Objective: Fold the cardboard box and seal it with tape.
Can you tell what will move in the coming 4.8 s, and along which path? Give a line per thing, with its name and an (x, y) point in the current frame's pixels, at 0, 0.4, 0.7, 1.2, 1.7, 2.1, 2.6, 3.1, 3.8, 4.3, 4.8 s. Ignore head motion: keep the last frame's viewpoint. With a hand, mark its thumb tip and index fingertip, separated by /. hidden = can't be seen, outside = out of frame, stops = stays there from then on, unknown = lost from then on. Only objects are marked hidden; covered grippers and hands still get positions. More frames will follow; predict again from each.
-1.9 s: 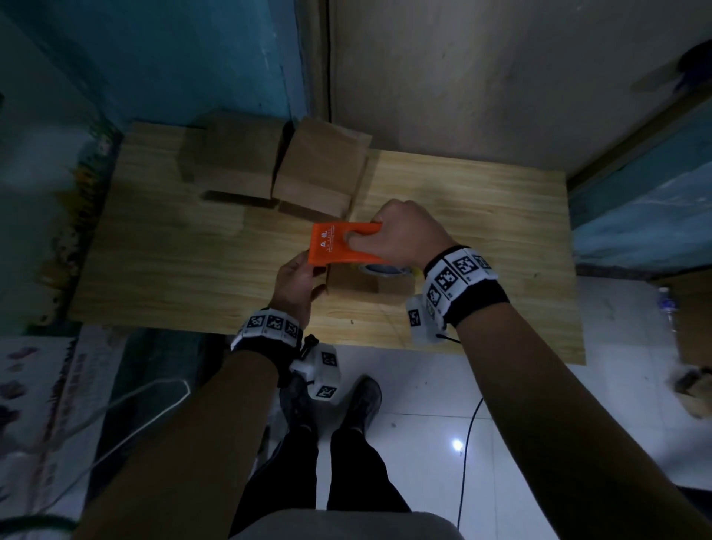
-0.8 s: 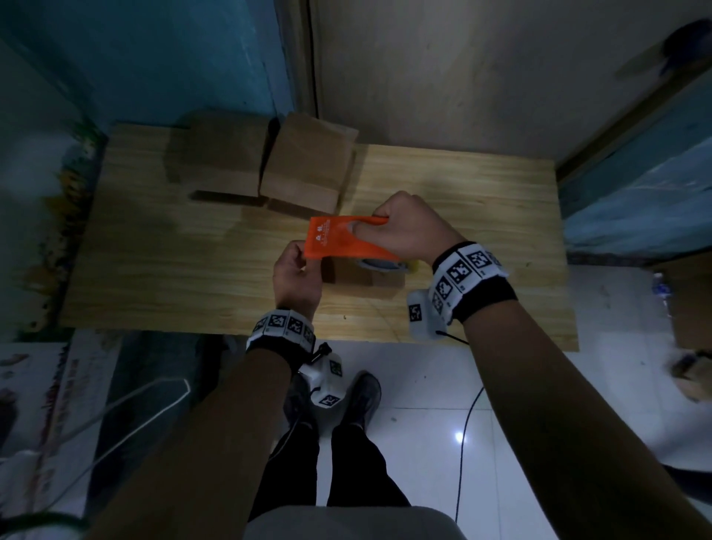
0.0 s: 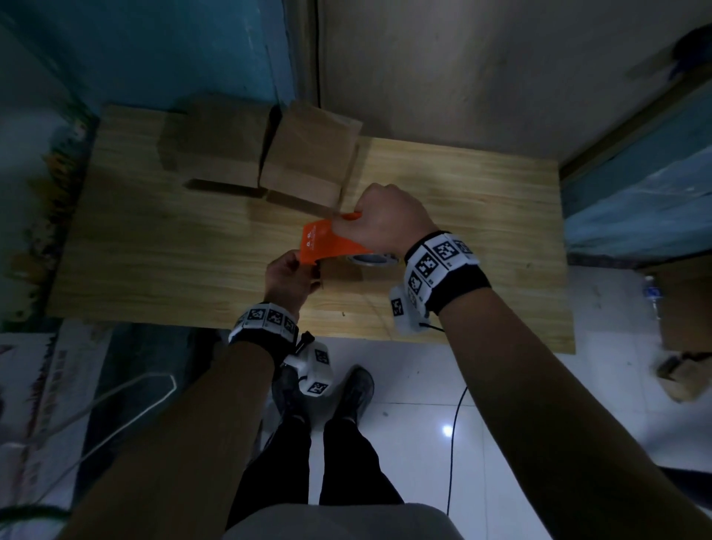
orange tape dispenser: (343, 242) (342, 242) (343, 242) (342, 244) (342, 244) (343, 246) (345, 246) (368, 247) (393, 247) (413, 252) (429, 257)
small brown cardboard box: (354, 268) (354, 270) (354, 269) (355, 269) (353, 271) (359, 273) (360, 273) (368, 272) (370, 267) (370, 263) (371, 262)
left hand: (314, 258)/(320, 260) (316, 261)/(322, 263) (315, 260)/(315, 266) (316, 262)/(320, 264) (309, 266)/(321, 260) (339, 263)/(342, 250) (333, 265)/(346, 269) (334, 265)/(328, 248) (338, 264)/(321, 239) (339, 266)/(324, 239) (342, 266)/(326, 240)
right hand: (330, 218)/(370, 229) (331, 215)/(368, 226) (332, 216)/(367, 228) (330, 217)/(364, 233) (329, 216)/(361, 232) (332, 219)/(366, 237) (330, 221)/(366, 234) (361, 223)/(403, 235) (388, 227)/(422, 245) (410, 231)/(438, 250) (429, 241)/(451, 262)

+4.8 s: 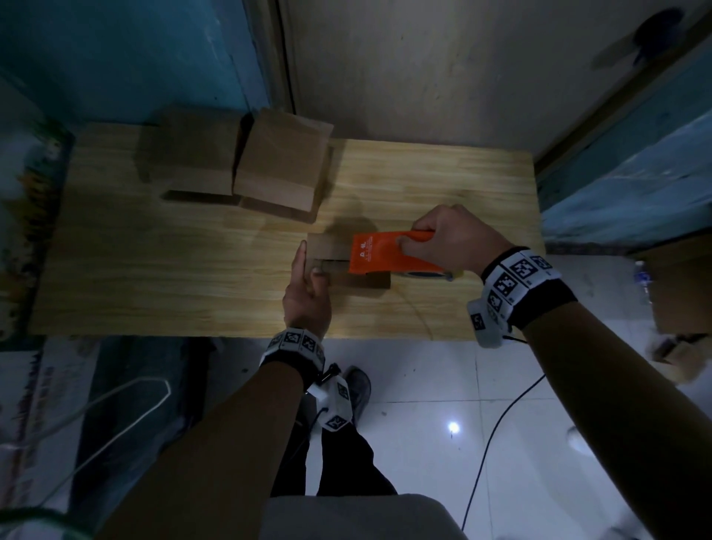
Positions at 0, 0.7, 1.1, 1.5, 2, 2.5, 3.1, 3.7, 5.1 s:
orange tape dispenser: (397, 254) (423, 263) (433, 265) (431, 267) (431, 262) (430, 264) (428, 263) (450, 265) (443, 271)
small brown cardboard box: (345, 262) (350, 264) (349, 265) (351, 265) (353, 263) (362, 265) stops
left hand: (316, 268)/(300, 243) (316, 270)/(302, 245) (317, 267)/(305, 243) (323, 262)/(308, 230) (336, 242)/(326, 244) (342, 268)/(359, 259) (383, 257)/(360, 257) (388, 256)/(359, 256) (400, 258)/(359, 253)
right hand: (396, 238)/(420, 257) (425, 251)/(443, 268) (437, 256)/(454, 272) (437, 254)/(454, 273) (437, 248)/(453, 266) (438, 249)/(451, 265) (426, 253)/(456, 271) (448, 257)/(474, 275) (441, 264)/(468, 278)

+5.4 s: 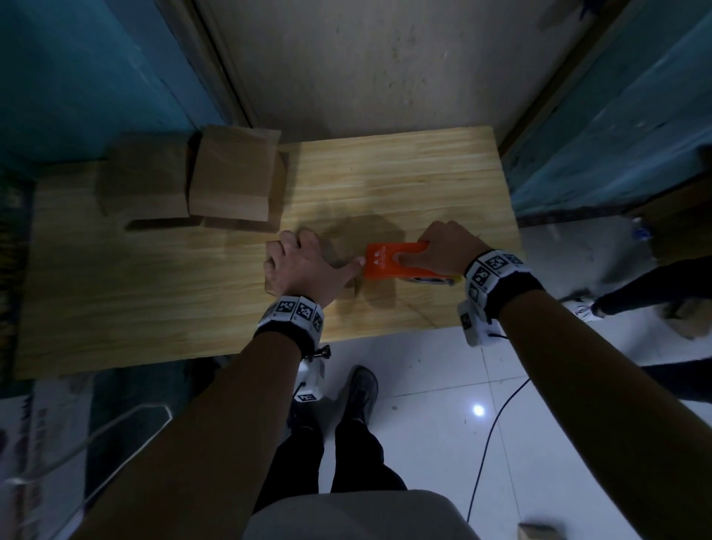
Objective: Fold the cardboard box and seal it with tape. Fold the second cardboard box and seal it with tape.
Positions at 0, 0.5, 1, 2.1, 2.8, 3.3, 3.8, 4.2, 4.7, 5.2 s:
orange tape dispenser: (408, 262) (403, 263) (432, 254) (411, 251) stops
small brown cardboard box: (317, 265) (316, 264) (314, 265) (311, 266) (309, 269) (308, 269) (321, 230) (376, 156) stops
left hand: (362, 259)/(311, 245) (366, 260)/(309, 237) (360, 263)/(313, 242) (352, 252)/(328, 239) (290, 258)/(254, 251) (275, 254)/(275, 253) (272, 208)/(266, 215) (349, 154)/(343, 151) (348, 165)/(345, 148) (211, 183)/(186, 167)
right hand: (395, 256)/(427, 267) (389, 257)/(423, 269) (418, 249)/(450, 259) (369, 246)/(365, 237) (344, 259)/(351, 244) (347, 257)/(348, 247) (354, 217)/(361, 211) (402, 156)/(411, 147) (395, 166)/(416, 149) (261, 180)/(268, 168)

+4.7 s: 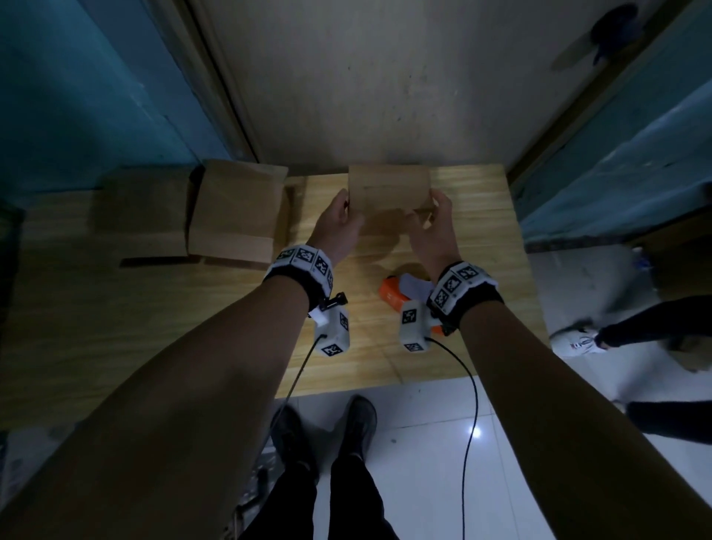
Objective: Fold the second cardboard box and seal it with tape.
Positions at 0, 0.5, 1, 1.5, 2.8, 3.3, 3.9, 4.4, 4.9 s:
small brown cardboard box: (238, 213) (241, 212) (242, 211) (256, 212) (300, 288) (296, 286) (294, 292) (300, 311) (309, 309)
left hand: (362, 211)/(358, 191) (216, 226)/(189, 207) (203, 229)/(177, 210) (225, 227)/(204, 227) (247, 265)/(245, 252) (258, 294)/(242, 263) (262, 296)/(244, 268) (269, 303)/(251, 290) (284, 304)/(264, 293)
right hand: (409, 211)/(431, 192) (269, 224)/(276, 211) (263, 231)/(271, 221) (278, 232)/(283, 220) (320, 243)/(328, 262) (332, 261)/(323, 270) (344, 266)/(326, 281) (341, 297)/(338, 311) (351, 267)/(335, 290)

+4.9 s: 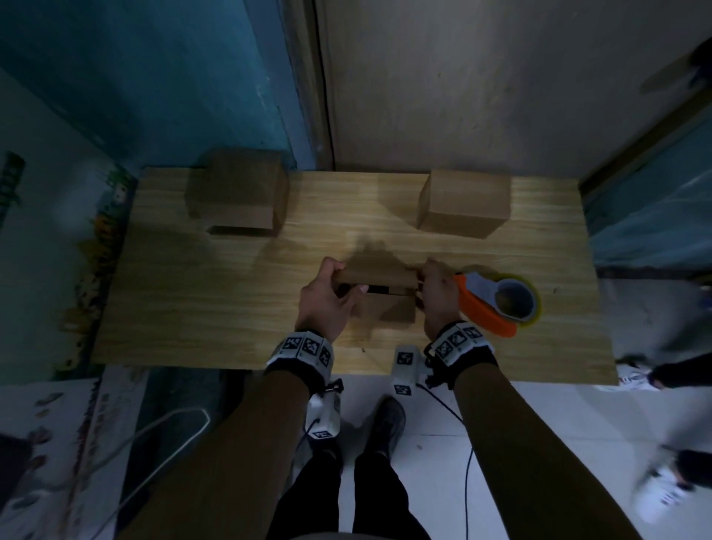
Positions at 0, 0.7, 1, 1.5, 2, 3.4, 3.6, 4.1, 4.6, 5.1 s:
orange tape dispenser: (496, 302) (496, 302) (496, 302) (488, 299) (461, 269) (354, 282) stops
small brown cardboard box: (377, 294) (368, 295) (377, 297) (377, 296) (377, 298) (366, 311) stops
left hand: (364, 283)/(347, 271) (359, 286)/(346, 270) (353, 284)/(345, 273) (354, 283)/(344, 274) (353, 284)/(344, 274) (307, 290)/(325, 291) (309, 276)/(327, 285) (328, 286)/(334, 291) (326, 288)/(327, 294) (328, 292)/(331, 291)
right hand: (426, 258)/(407, 278) (385, 281)/(383, 273) (445, 280)/(455, 276) (484, 317)/(496, 304) (463, 289)/(477, 266) (347, 263)/(366, 272) (348, 256)/(364, 266) (358, 255)/(368, 261) stops

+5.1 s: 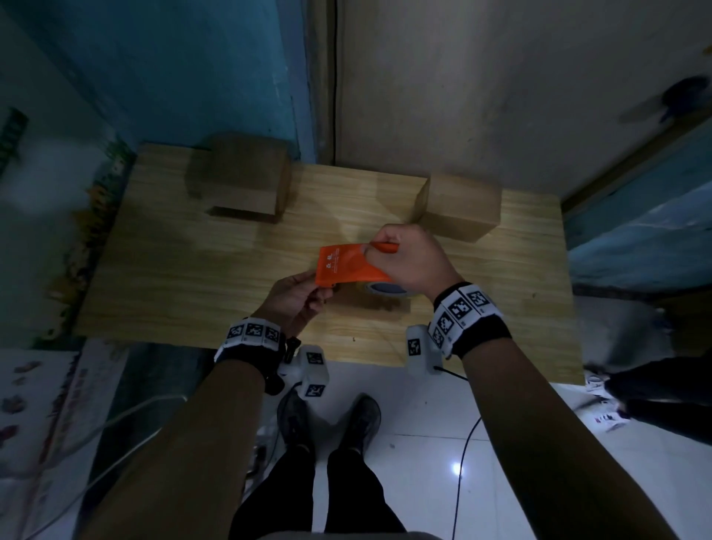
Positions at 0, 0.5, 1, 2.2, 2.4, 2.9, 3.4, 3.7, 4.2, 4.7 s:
orange tape dispenser: (360, 267) (360, 267) (357, 268) (346, 267) (346, 268) (345, 269) (345, 270) (348, 270) (367, 270) (380, 269)
left hand: (328, 278)/(332, 276) (321, 267)/(328, 277) (318, 279)/(325, 280) (314, 292)/(324, 287) (319, 285)/(323, 282) (314, 285)/(327, 280) (333, 280)/(338, 294) (331, 284)/(334, 304) (334, 288)/(341, 296) (344, 285)/(332, 255)
right hand: (362, 246)/(369, 252) (361, 247)/(369, 252) (358, 245)/(364, 253) (348, 243)/(362, 260) (346, 243)/(358, 258) (345, 244)/(357, 259) (346, 242)/(353, 252) (342, 251)/(362, 261) (363, 244)/(398, 266) (384, 246)/(414, 267)

